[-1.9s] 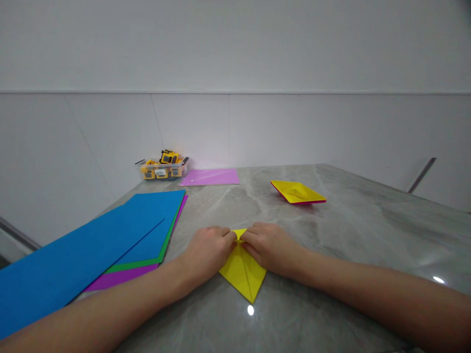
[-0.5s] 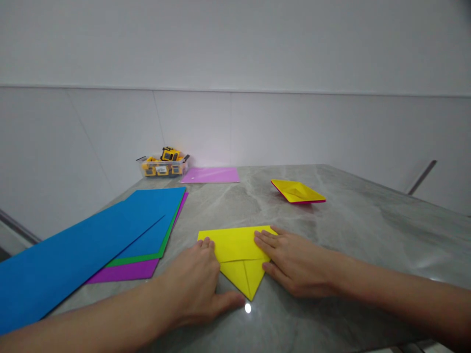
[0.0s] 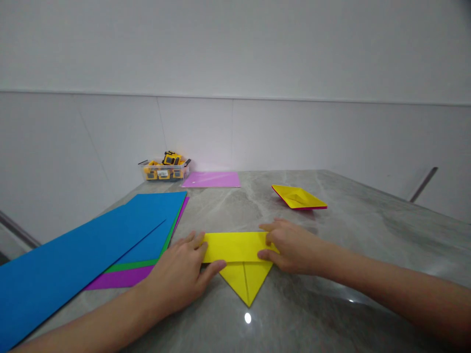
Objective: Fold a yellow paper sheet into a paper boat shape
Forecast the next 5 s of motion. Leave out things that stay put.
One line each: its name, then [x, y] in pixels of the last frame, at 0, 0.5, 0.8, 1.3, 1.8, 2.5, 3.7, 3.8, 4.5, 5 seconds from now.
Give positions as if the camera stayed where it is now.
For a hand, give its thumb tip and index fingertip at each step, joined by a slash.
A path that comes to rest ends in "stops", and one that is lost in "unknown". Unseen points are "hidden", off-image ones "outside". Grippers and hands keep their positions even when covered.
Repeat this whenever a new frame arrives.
folded yellow paper sheet: [239, 257] [230, 269] [237, 239] [250, 233] [260, 251] [259, 254] [265, 260] [265, 261] [266, 261] [268, 264]
left hand: [223, 262]/[211, 248] [217, 262]/[217, 248] [228, 237]/[217, 221] [260, 236]/[258, 226] [262, 245]/[263, 232] [251, 239]/[241, 216] [255, 275]/[258, 235] [256, 275]/[257, 237] [255, 276]/[262, 244] [261, 266]/[264, 249]
right hand: [261, 255]/[267, 251] [235, 285]/[246, 263] [241, 237]/[253, 243] [254, 226]/[262, 235] [253, 234]/[260, 236] [251, 234]/[256, 229] [254, 233]/[257, 209] [254, 228]/[258, 207] [257, 237]/[258, 207] [262, 253]/[256, 212]

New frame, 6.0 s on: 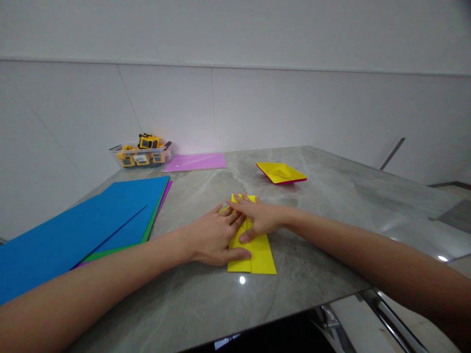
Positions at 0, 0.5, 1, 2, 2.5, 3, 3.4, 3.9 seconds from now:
left hand: [253, 257]/[252, 221] [250, 271]/[249, 221] [247, 274]/[250, 223] [250, 266]/[249, 223] [250, 267]/[250, 222] [250, 267]/[250, 218] [251, 268]/[250, 217] [238, 273]/[250, 227]
right hand: [239, 245]/[229, 200] [241, 250]/[225, 206] [247, 272]/[228, 209] [250, 267]/[227, 208] [249, 260]/[227, 206] [245, 236]/[229, 203] unknown

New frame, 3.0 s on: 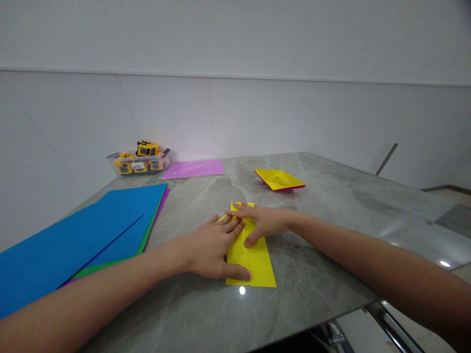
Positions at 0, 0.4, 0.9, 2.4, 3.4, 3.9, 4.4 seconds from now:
folded yellow paper sheet: [249, 250] [248, 248] [242, 254] [244, 250] [230, 260] [222, 259] [223, 255]
left hand: [251, 281]/[249, 227] [251, 282]/[250, 227] [238, 288]/[250, 237] [242, 264]/[248, 244] [228, 267]/[243, 243] unknown

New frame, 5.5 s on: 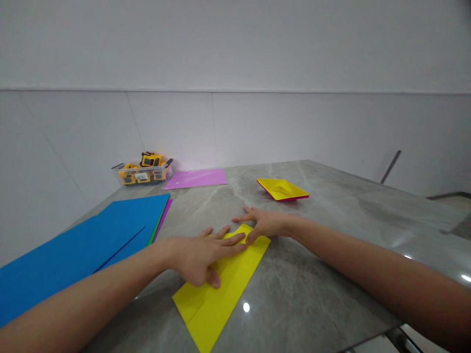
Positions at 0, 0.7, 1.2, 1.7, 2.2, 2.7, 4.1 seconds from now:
folded yellow paper sheet: [227, 271] [218, 277] [219, 277] [220, 278] [219, 276] [220, 278] [221, 271]
left hand: [214, 285]/[253, 245] [235, 262]/[253, 250] stops
right hand: [245, 246]/[234, 220] [246, 247]/[234, 219] [247, 245]/[237, 216] [250, 241]/[239, 214] [253, 238]/[240, 213] [256, 237]/[241, 212] [257, 236]/[243, 211]

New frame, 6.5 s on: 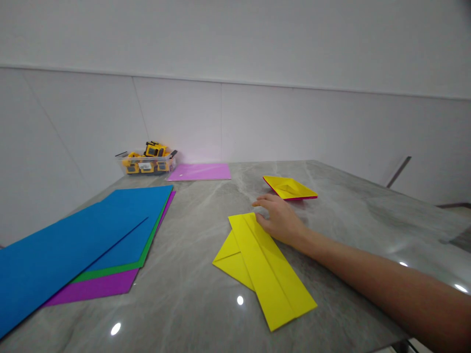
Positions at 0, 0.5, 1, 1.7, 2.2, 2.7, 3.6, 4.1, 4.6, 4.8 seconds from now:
folded yellow paper sheet: [261, 262] [260, 262] [262, 261] [243, 268] [242, 264] [240, 192] [247, 214] [241, 246] [241, 242] [240, 240]
right hand: [259, 214]/[252, 206] [258, 214]/[252, 207] [260, 218]/[253, 210] [242, 250]/[242, 246] [243, 242]/[247, 253] [257, 205]/[259, 209] [262, 221]/[251, 221] [242, 258]/[236, 257] [239, 260]/[234, 257] [241, 256]/[233, 255]

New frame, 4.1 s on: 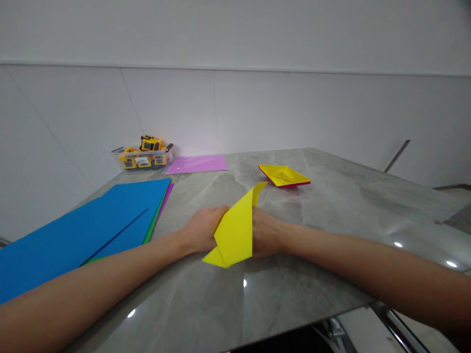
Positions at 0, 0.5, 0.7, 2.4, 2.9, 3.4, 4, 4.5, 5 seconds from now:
folded yellow paper sheet: [235, 229] [235, 227] [235, 225] [320, 181] [302, 173] [243, 200] [246, 222] [247, 228] [237, 236]
left hand: [228, 234]/[232, 220] [227, 228]/[226, 221] [224, 224]/[225, 220] [310, 175]/[315, 175] [294, 173]/[298, 170] [235, 204]/[241, 198] [238, 246]/[250, 220] [231, 227]/[240, 213] [220, 200]/[218, 196]

